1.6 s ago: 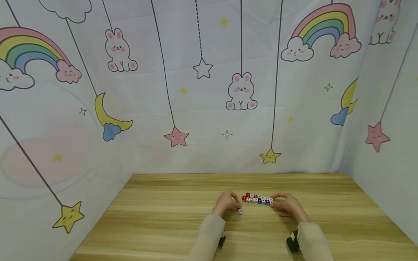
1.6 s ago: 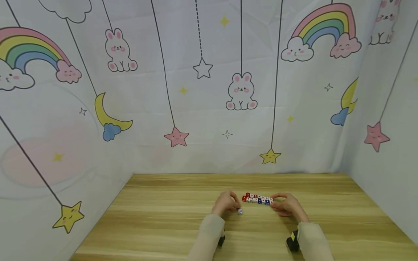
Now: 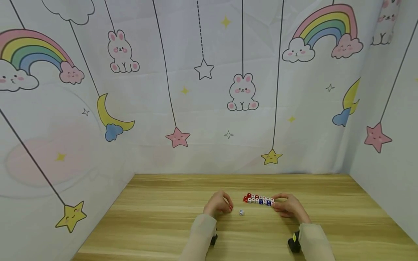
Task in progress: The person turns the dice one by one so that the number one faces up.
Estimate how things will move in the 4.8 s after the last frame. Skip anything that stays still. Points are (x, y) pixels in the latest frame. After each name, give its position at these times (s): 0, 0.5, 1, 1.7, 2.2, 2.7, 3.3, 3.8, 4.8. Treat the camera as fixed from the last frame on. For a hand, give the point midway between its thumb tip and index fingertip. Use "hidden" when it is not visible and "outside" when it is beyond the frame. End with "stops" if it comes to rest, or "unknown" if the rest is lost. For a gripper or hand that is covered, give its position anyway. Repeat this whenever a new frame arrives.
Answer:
red die: (231, 208) (230, 207) (230, 207) (238, 194) (242, 195) stops
left hand: (227, 208) (227, 207) (227, 206) (234, 195) (237, 195) (239, 196) (237, 191) (238, 193) (237, 211)

